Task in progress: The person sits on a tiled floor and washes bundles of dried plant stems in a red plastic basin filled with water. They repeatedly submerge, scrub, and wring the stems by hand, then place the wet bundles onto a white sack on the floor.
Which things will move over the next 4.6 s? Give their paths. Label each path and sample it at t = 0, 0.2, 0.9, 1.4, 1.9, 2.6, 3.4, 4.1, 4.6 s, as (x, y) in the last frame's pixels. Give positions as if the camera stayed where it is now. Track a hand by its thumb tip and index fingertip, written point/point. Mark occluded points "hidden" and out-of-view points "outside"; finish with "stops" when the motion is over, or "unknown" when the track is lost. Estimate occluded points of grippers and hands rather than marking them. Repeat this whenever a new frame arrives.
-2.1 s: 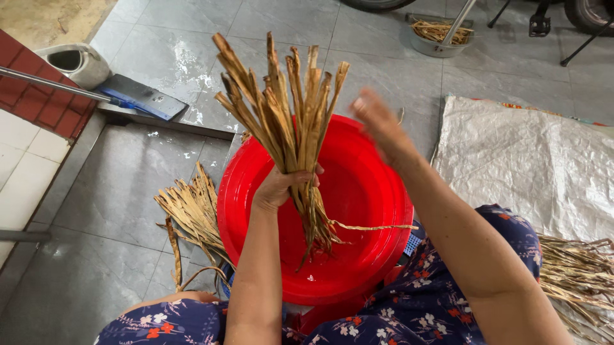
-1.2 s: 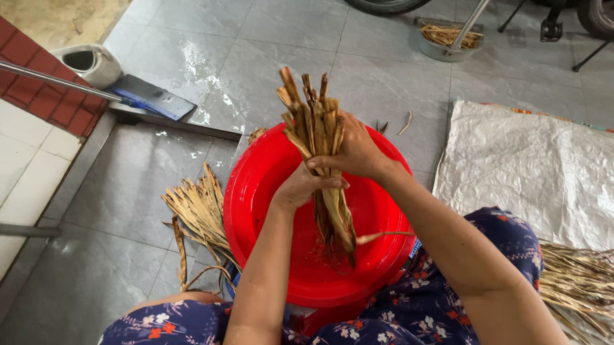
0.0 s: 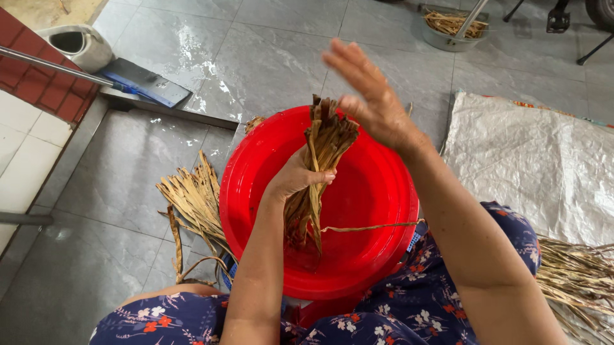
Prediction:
bundle of brown dried plant stems: (317, 168) (313, 177) (310, 187) (308, 169) (342, 120) (326, 173) (323, 212) (324, 95) (354, 83)
left hand: (332, 175)/(332, 153) (331, 171)/(329, 145) (333, 167)/(327, 135) (328, 159)/(319, 132) (349, 144)/(302, 97) (304, 181)/(312, 148) (321, 217)/(320, 203) (333, 116)/(321, 95) (291, 191)/(272, 174)
right hand: (330, 120)/(318, 75) (320, 132)/(307, 94) (305, 148)/(297, 111) (340, 116)/(330, 84) (329, 109)/(333, 90) (365, 148)/(389, 136) (356, 180)/(369, 167) unknown

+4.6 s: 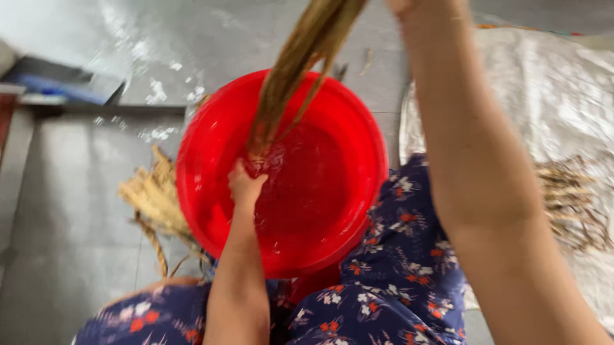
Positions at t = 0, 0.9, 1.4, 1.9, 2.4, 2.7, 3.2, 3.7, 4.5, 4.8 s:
bundle of brown dried plant stems: (297, 58) (475, 56) (513, 211) (516, 187) hidden hidden hidden hidden hidden hidden
bundle of pale dried plant stems: hidden hidden hidden hidden hidden (175, 207) (189, 217) (181, 230) (93, 200) (205, 149)
left hand: (264, 178)/(241, 165) (278, 166)/(276, 154) (275, 174)/(274, 162) (262, 177)/(260, 166) (167, 176)/(167, 170) (165, 218)/(162, 223) (206, 218)/(200, 229) (190, 221)/(194, 225) (80, 177)/(83, 175) (214, 140)/(198, 134)
right hand: outside (452, 84)/(452, 80) (462, 186)/(463, 174) (442, 186)/(443, 163) (380, 133)/(364, 112) (308, 172)/(299, 160) (284, 205)/(281, 198) (287, 204)/(282, 196) (291, 208)/(285, 198) (281, 176)/(277, 166)

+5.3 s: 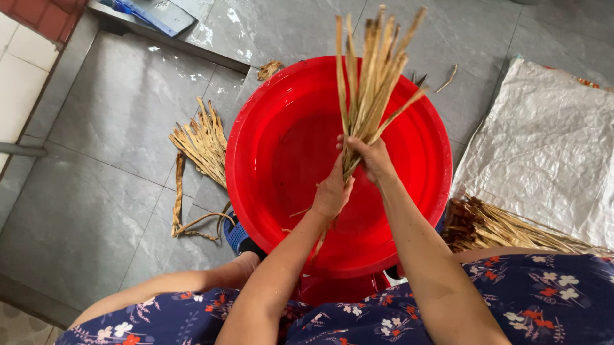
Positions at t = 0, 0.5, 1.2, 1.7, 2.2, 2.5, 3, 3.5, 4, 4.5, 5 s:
bundle of pale dried plant stems: (360, 134) (349, 157) (334, 167) (317, 141) (316, 142) (342, 169) (321, 139) (317, 174) (318, 87) (328, 123) (325, 109)
left hand: (353, 179)/(340, 151) (350, 207)/(346, 193) (331, 142)/(308, 153) (313, 129)/(325, 130) (313, 133)/(319, 134) (320, 131)/(318, 140) (310, 124)/(321, 131) (324, 143)/(324, 146) (322, 55)/(322, 51) (309, 132)/(299, 135) (318, 130)/(332, 134)
right hand: (351, 137)/(349, 132) (341, 167)/(340, 170) (342, 175)/(341, 181) (311, 133)/(329, 124) (315, 139)/(320, 132) (348, 139)/(352, 146) (320, 132)/(323, 124) (336, 162)/(335, 156) (338, 136)/(334, 134) (354, 137)/(353, 139) (340, 125)/(344, 131)

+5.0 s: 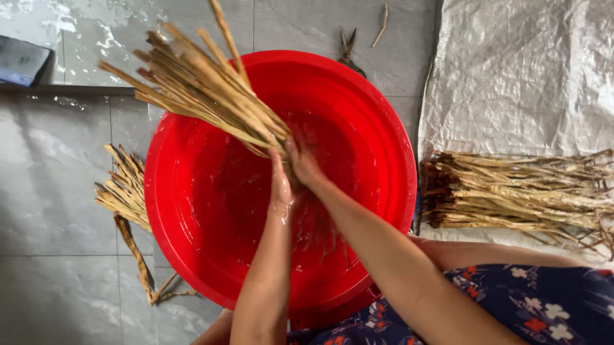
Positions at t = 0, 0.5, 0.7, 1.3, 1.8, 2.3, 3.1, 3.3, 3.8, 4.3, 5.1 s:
bundle of pale dried plant stems: (259, 125) (261, 135) (275, 143) (261, 140) (272, 151) (273, 158) (254, 171) (266, 183) (296, 189) (263, 186) (291, 181)
left hand: (261, 156)/(279, 147) (283, 152)/(276, 143) (280, 170)/(277, 165) (276, 166)/(293, 159) (308, 198)/(309, 195) (282, 173)/(266, 180) (266, 175)/(268, 183) (281, 189)/(274, 193) (252, 180)/(274, 181) (227, 178)/(244, 160) (247, 162)/(250, 157)
right hand: (283, 142)/(290, 139) (299, 139)/(302, 132) (333, 136)/(328, 139) (289, 157)/(287, 163) (281, 188)/(287, 171) (285, 193)/(283, 188) (313, 201)/(313, 190) (326, 211)/(321, 198) (296, 182)/(311, 183) (229, 181)/(246, 147) (308, 130)/(308, 134)

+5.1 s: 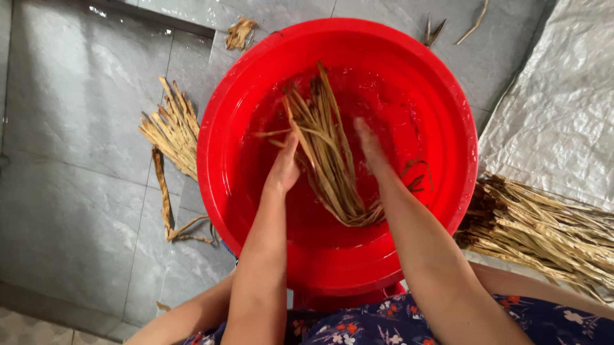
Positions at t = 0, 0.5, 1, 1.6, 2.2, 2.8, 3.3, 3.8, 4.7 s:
bundle of pale dried plant stems: (331, 168) (320, 173) (331, 162) (325, 166) (334, 186) (315, 227) (304, 265) (306, 261) (269, 227)
thin dark fibre strand: hidden hidden hidden hidden hidden hidden hidden (346, 198) (339, 224)
left hand: (294, 138)/(294, 134) (329, 172)/(329, 171) (337, 164)/(329, 147) (322, 123)/(308, 117) (345, 169)/(342, 164) (343, 250)/(353, 184) (324, 297)/(340, 205) (321, 291)/(340, 204) (269, 235)/(269, 162)
right hand: (360, 120)/(356, 124) (323, 160)/(327, 153) (338, 145)/(335, 141) (327, 125)/(325, 119) (338, 138)/(334, 144) (358, 196)/(334, 172) (378, 214)/(373, 210) (358, 200)/(362, 184) (346, 220)/(346, 214)

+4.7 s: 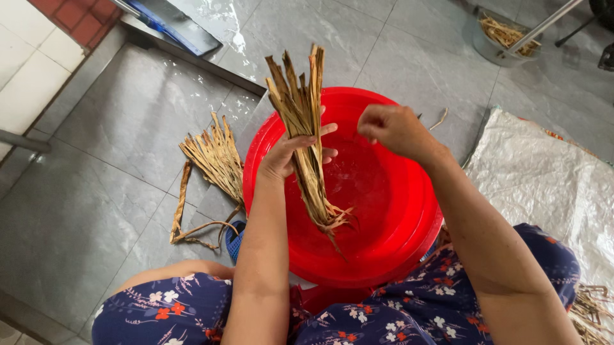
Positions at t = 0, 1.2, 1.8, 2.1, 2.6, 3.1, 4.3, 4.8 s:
bundle of pale dried plant stems: (307, 149) (321, 183) (336, 184) (347, 164) (351, 149) (354, 154) (362, 147) (364, 166)
thin dark fibre strand: (356, 135) (156, 130) stops
left hand: (312, 141)/(318, 113) (330, 168)/(319, 167) (345, 163)/(344, 169) (359, 164)/(358, 156) (370, 153)/(370, 143) (373, 161)/(372, 151) (382, 160)/(385, 147) (386, 178)/(389, 165)
right hand: (361, 130)/(361, 130) (350, 185)/(348, 183) (358, 158)/(359, 166) (351, 145)/(351, 140) (370, 130)/(373, 120) (414, 94)/(410, 80) (394, 114)/(389, 105) (404, 105)/(397, 78)

